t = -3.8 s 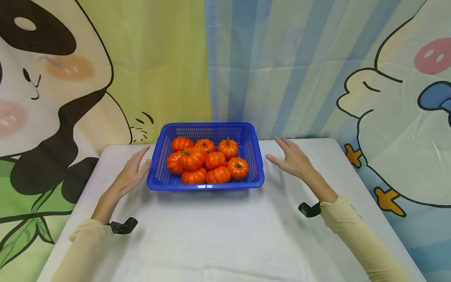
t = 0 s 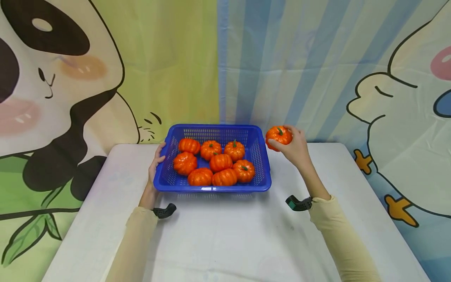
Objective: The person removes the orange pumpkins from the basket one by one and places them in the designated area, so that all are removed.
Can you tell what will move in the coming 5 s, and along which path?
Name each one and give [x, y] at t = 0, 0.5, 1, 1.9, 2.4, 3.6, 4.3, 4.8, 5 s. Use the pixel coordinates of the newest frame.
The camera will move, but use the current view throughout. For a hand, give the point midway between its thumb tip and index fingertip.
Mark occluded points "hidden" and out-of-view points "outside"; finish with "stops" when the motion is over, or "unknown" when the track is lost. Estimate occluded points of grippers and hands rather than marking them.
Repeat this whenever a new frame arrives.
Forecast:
small orange pumpkin: [278, 138] [280, 150] stops
right hand: [276, 133] [279, 146] [280, 148] [251, 156] [213, 177] [171, 164] [170, 162] [170, 159] [173, 155]

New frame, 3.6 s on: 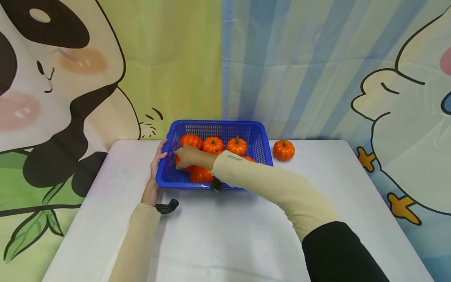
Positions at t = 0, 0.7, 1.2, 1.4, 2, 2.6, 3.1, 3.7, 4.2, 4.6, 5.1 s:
small orange pumpkin: [183, 163] [185, 163] [184, 160] [186, 155] [225, 146] [276, 154] [303, 155] [309, 154] [312, 151] [308, 151] [307, 151]
right hand: [173, 161] [172, 159] [172, 156] [175, 151] [221, 140] [279, 151] [305, 151] [310, 150] [313, 151] [308, 149] [308, 148]

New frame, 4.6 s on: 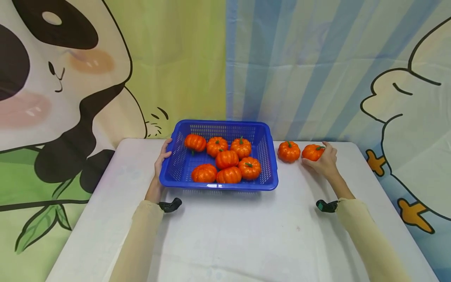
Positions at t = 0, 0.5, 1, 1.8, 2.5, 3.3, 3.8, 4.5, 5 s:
small orange pumpkin: [241, 148] [241, 148] [241, 148] [241, 148] [240, 149] [241, 143] [254, 151] [287, 160] [328, 160]
right hand: [314, 151] [314, 150] [292, 147] [242, 167] [233, 144] [235, 140] [253, 146] [287, 158] [331, 157]

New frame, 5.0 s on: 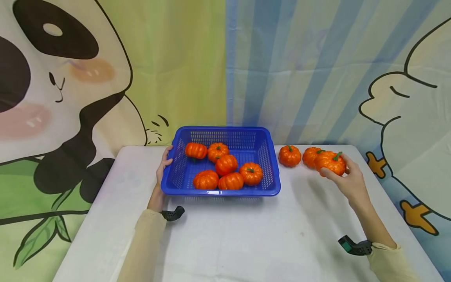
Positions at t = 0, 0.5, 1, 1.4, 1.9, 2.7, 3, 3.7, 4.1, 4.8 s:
small orange pumpkin: [330, 164] [343, 155] [339, 158] stops
small orange pumpkin: [230, 182] [230, 182] [230, 182] [230, 182] [230, 182] [230, 182] [230, 182] [230, 182] [228, 181] [270, 159]
right hand: [333, 160] [347, 153] [343, 155] [353, 154] [313, 180] [284, 197] [259, 197] [226, 180] [222, 183] [268, 155]

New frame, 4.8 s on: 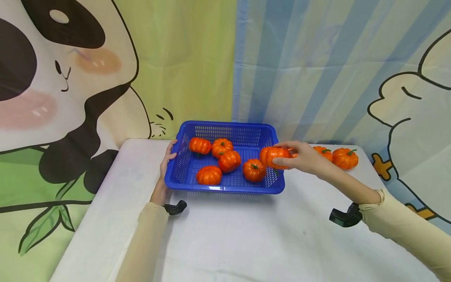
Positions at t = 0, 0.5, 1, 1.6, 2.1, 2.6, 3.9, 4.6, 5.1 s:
small orange pumpkin: [276, 157] [308, 155] [310, 156] [310, 158] [308, 162] [301, 165] [296, 173] stops
right hand: [273, 153] [306, 149] [308, 153] [306, 152] [306, 156] [301, 166] [299, 168] [268, 183] [223, 178]

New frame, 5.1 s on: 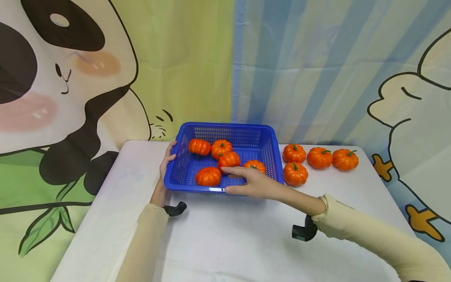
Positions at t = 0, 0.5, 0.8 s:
right hand: [221, 179] [189, 143] [186, 141]

